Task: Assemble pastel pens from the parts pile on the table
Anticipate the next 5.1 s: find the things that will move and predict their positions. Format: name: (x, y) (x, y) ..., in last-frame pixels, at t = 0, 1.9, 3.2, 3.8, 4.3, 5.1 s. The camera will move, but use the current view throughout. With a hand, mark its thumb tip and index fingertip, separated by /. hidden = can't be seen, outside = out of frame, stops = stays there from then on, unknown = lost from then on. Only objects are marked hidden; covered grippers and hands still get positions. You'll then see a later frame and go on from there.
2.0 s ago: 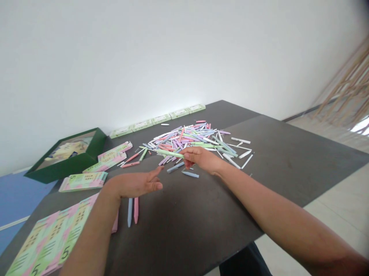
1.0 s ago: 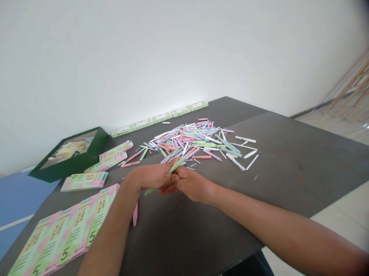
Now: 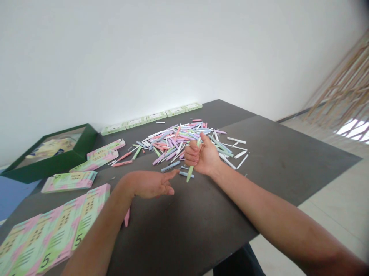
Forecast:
green pen upper barrel: (197, 150) hidden (146, 187) (148, 186) (148, 186) (141, 183)
green tapered pen lower barrel: (190, 173) hidden (162, 177) (168, 174) (169, 172) (178, 159)
left hand: (176, 191)/(178, 171) (164, 198)/(162, 196) (150, 200)/(155, 194) (151, 200)/(150, 199) (150, 199)/(148, 197) (147, 197)/(139, 198)
right hand: (201, 133)/(199, 151) (162, 192)/(157, 183) (170, 171)/(173, 177) (171, 177)/(168, 173) (174, 172)/(171, 170) (181, 158)/(181, 157)

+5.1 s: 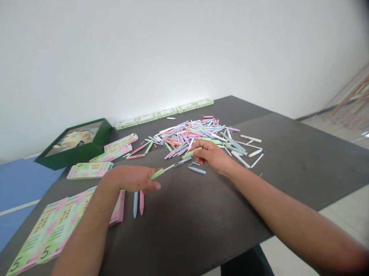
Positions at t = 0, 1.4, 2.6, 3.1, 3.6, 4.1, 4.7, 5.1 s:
green tapered pen lower barrel: (191, 153) (187, 165) (185, 175) (190, 174) (196, 172) (201, 170) stops
left hand: (161, 188)/(154, 189) (162, 190)/(156, 190) (161, 190)/(155, 192) (162, 191)/(154, 192) (164, 192)/(154, 196) (164, 193)/(155, 196) (163, 193)/(157, 195) (161, 192)/(157, 193)
right hand: (195, 153)/(194, 152) (194, 166)/(187, 166) (187, 174)/(184, 167) (181, 186)/(180, 184) (190, 170)/(189, 169) (209, 174)/(209, 171) (260, 176)/(260, 179) (257, 175)/(257, 176)

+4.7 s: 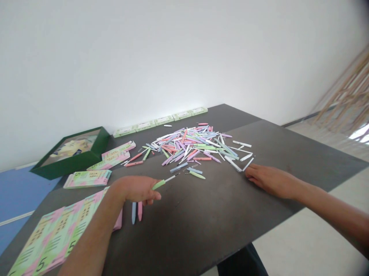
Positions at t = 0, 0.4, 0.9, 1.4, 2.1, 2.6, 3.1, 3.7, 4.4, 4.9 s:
green pen upper barrel: (158, 185) (156, 185) (157, 185) (157, 186) (145, 182) (146, 183) (149, 185) stops
white ink refill: (170, 179) (168, 178) (169, 178) (169, 179) (159, 174) (160, 176) (163, 178) stops
left hand: (161, 198)/(155, 201) (160, 197)/(156, 198) (160, 198)/(154, 200) (159, 199)/(155, 201) (152, 199)/(154, 195) (152, 199)/(146, 202) (154, 201)/(147, 204) (155, 201)/(147, 203) (157, 200)/(150, 203) (156, 200)/(151, 203)
right hand: (251, 179)/(252, 182) (249, 179)/(249, 179) (245, 178)/(245, 179) (242, 180)/(236, 179) (181, 166)/(174, 168) (179, 171)/(175, 172) (178, 167)/(180, 168) (173, 173)/(175, 174) (173, 173)/(175, 173) (170, 181)/(168, 172)

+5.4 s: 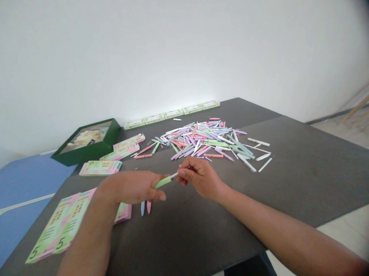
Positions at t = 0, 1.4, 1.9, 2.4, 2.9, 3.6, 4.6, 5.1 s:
green pen upper barrel: (162, 182) (167, 180) (163, 189) (162, 190) (147, 190) (151, 186) (149, 193) (144, 202)
white ink refill: (174, 176) (177, 177) (176, 183) (176, 184) (186, 164) (173, 182) hidden hidden
left hand: (165, 197)/(162, 199) (169, 197)/(168, 194) (165, 206)/(177, 191) (165, 207)/(173, 196) (160, 202)/(164, 192) (160, 198)/(165, 173) unknown
right hand: (179, 171)/(182, 176) (182, 174)/(184, 180) (182, 180)/(184, 186) (180, 183)/(182, 188) (203, 155)/(205, 163) (183, 184)/(184, 181) (149, 199)/(151, 200) (149, 205)/(147, 205)

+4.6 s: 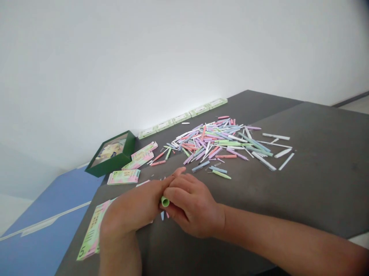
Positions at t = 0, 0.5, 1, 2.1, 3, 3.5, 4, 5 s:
green pen upper barrel: (165, 201) (162, 210) (177, 187) (177, 179) (203, 166) (204, 162) (206, 156) (174, 198)
right hand: (166, 207)/(167, 207) (166, 213)/(164, 212) (174, 193)/(173, 192) (183, 184)/(180, 185) (199, 154)/(204, 163) (200, 151)/(203, 159) (201, 150)/(197, 150) (185, 197)/(176, 190)

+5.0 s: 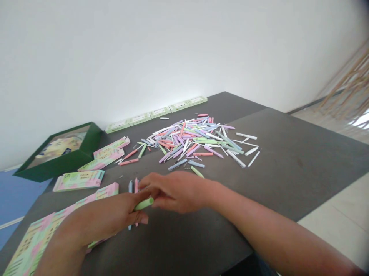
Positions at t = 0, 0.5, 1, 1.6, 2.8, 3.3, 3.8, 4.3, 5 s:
green pen upper barrel: (144, 204) (147, 206) (149, 209) (154, 210) (158, 214) (156, 214) (156, 213) (149, 204) (141, 201)
small green clicker plunger: (179, 182) (179, 182) (181, 180) hidden (183, 152) (184, 150) (185, 151) (179, 161) (145, 197)
left hand: (147, 215)/(158, 188) (146, 217)/(158, 187) (147, 220)/(161, 191) (149, 225)/(162, 196) (150, 228)/(164, 203) (149, 229)/(163, 203) (149, 229)/(162, 203) (148, 217)/(158, 195) (139, 218)/(146, 216)
right hand: (157, 202)/(146, 195) (182, 183)/(182, 183) (184, 178)/(178, 177) (184, 177)/(175, 178) (184, 154)/(181, 149) (186, 151)/(183, 146) (186, 151)/(184, 146) (179, 158)/(180, 155) (147, 200)/(148, 196)

